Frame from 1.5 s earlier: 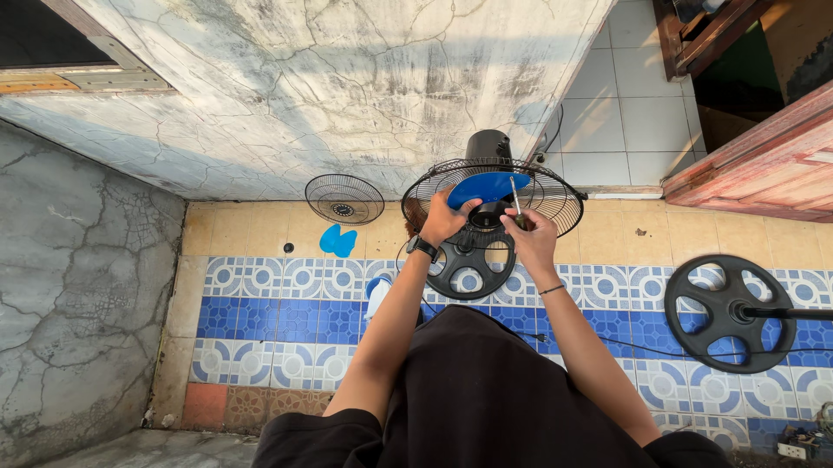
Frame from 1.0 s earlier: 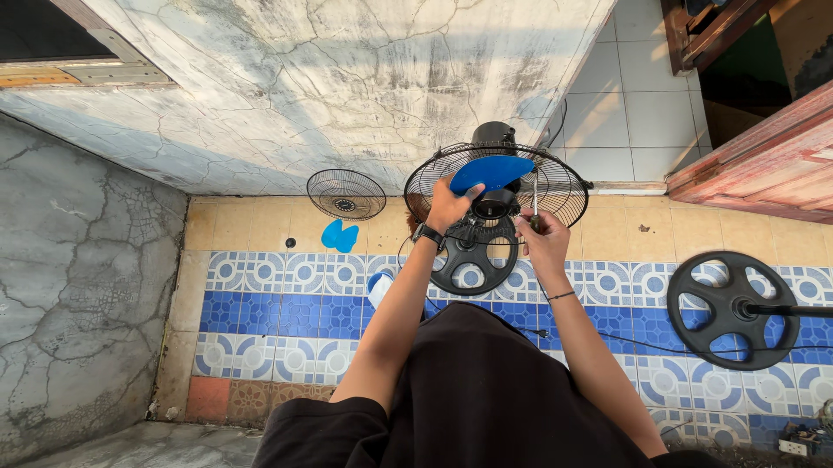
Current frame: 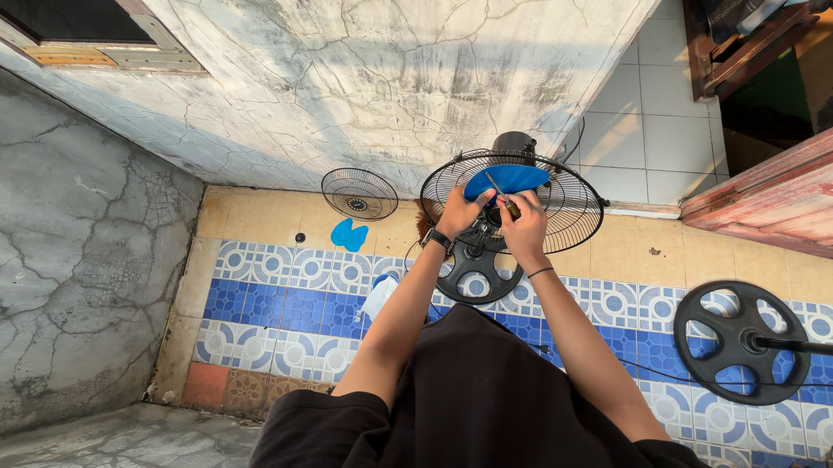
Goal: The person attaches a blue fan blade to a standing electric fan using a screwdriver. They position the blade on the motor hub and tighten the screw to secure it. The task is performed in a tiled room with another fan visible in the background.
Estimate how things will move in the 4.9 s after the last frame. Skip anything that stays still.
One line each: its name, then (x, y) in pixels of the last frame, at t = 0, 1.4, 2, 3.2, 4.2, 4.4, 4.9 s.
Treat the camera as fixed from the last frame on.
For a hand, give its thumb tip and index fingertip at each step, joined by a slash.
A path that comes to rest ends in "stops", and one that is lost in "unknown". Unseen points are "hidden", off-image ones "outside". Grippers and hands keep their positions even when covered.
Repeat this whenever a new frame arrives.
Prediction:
screwdriver with dark handle: (502, 196) (515, 203) (512, 238) (510, 237) (514, 237) (515, 237) (522, 232)
right hand: (499, 202)/(504, 199) (506, 209)/(507, 205) (510, 253)/(515, 236) (507, 245)/(507, 236) (512, 240)/(512, 241) (518, 238)/(514, 246) (520, 238)/(528, 241)

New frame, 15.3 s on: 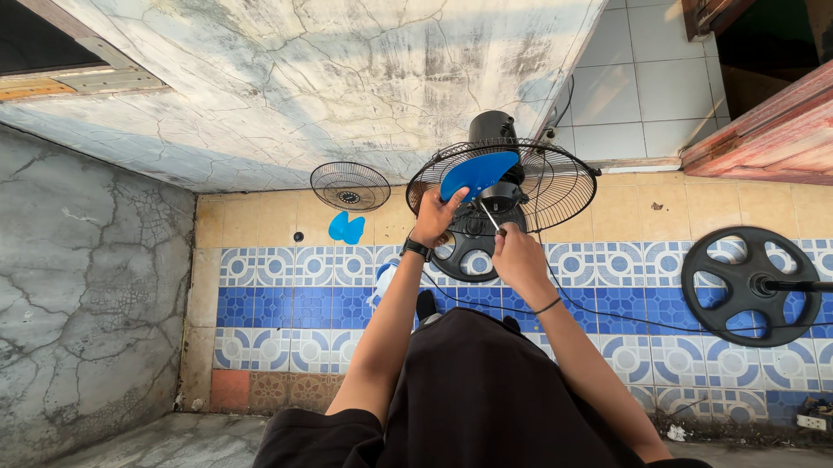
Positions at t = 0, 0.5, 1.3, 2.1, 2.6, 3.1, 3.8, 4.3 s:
blue fan blade: (478, 174) (489, 179) (488, 174) (487, 177) (485, 174) (480, 181) (457, 186) (502, 182)
screwdriver with dark handle: (496, 225) (555, 182) (553, 178) (548, 180) (546, 176) (551, 180) (562, 197) (570, 212)
left hand: (464, 191)/(461, 198) (453, 190)/(451, 203) (450, 177)/(443, 203) (448, 168)/(456, 191) (448, 168)/(453, 193) (453, 184)/(458, 188) (452, 206)/(446, 194) (472, 201)/(477, 184)
right hand: (500, 236)/(504, 229) (523, 177)/(523, 173) (530, 163)/(523, 174) (518, 164)/(516, 174) (517, 161)/(515, 172) (513, 176)/(521, 166) (526, 196)/(530, 194) (541, 214)/(541, 213)

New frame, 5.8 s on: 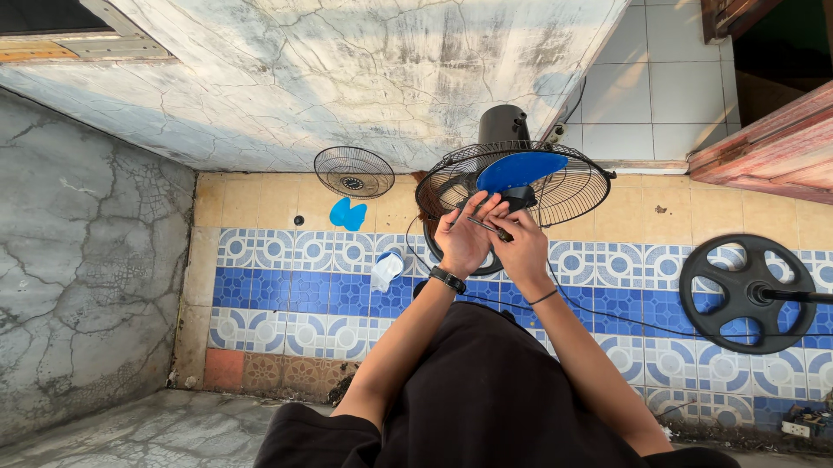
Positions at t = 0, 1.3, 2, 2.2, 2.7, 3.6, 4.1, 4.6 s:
blue fan blade: (519, 170) (500, 167) (488, 177) (488, 178) (483, 175) (488, 176) stops
screwdriver with dark handle: (492, 227) (560, 245) (541, 205) (535, 206) (528, 197) (536, 182) (518, 188) (522, 183)
left hand: (455, 211)/(484, 193) (466, 172)/(466, 169) (476, 183)/(476, 167) (474, 184)/(476, 171) (476, 187)/(479, 185) (481, 188)/(482, 190) (483, 186)/(480, 197) (483, 187)/(486, 192)
right hand: (487, 229)/(491, 216) (542, 254)/(541, 252) (522, 210)/(529, 200) (515, 209)/(521, 203) (511, 204)/(516, 199) (516, 186)/(518, 184) (507, 192)/(515, 187) (504, 189)/(513, 189)

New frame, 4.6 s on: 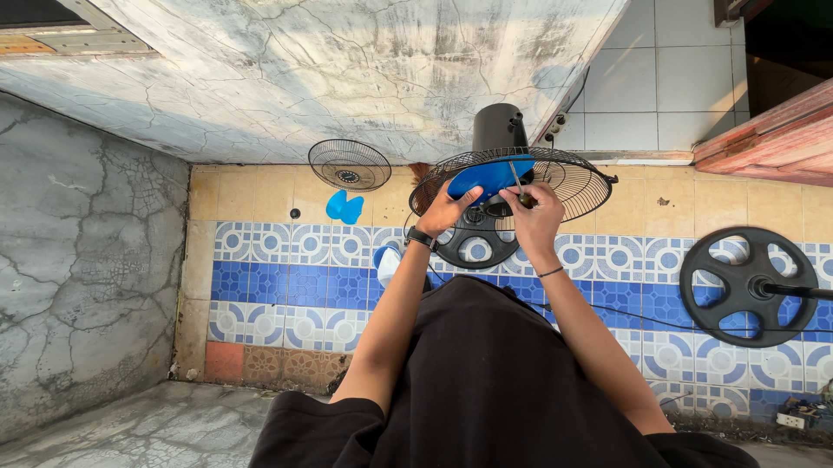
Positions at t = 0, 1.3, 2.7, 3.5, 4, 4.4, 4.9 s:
screwdriver with dark handle: (519, 186) (514, 189) (520, 226) stops
left hand: (480, 189)/(484, 193) (492, 207)/(487, 195) (501, 193)/(495, 185) stops
right hand: (501, 192)/(510, 192) (504, 195)/(511, 192) (516, 237)/(520, 220) (522, 227)/(522, 216) (518, 232)/(520, 222) (518, 230)/(517, 219) (521, 231)/(524, 227)

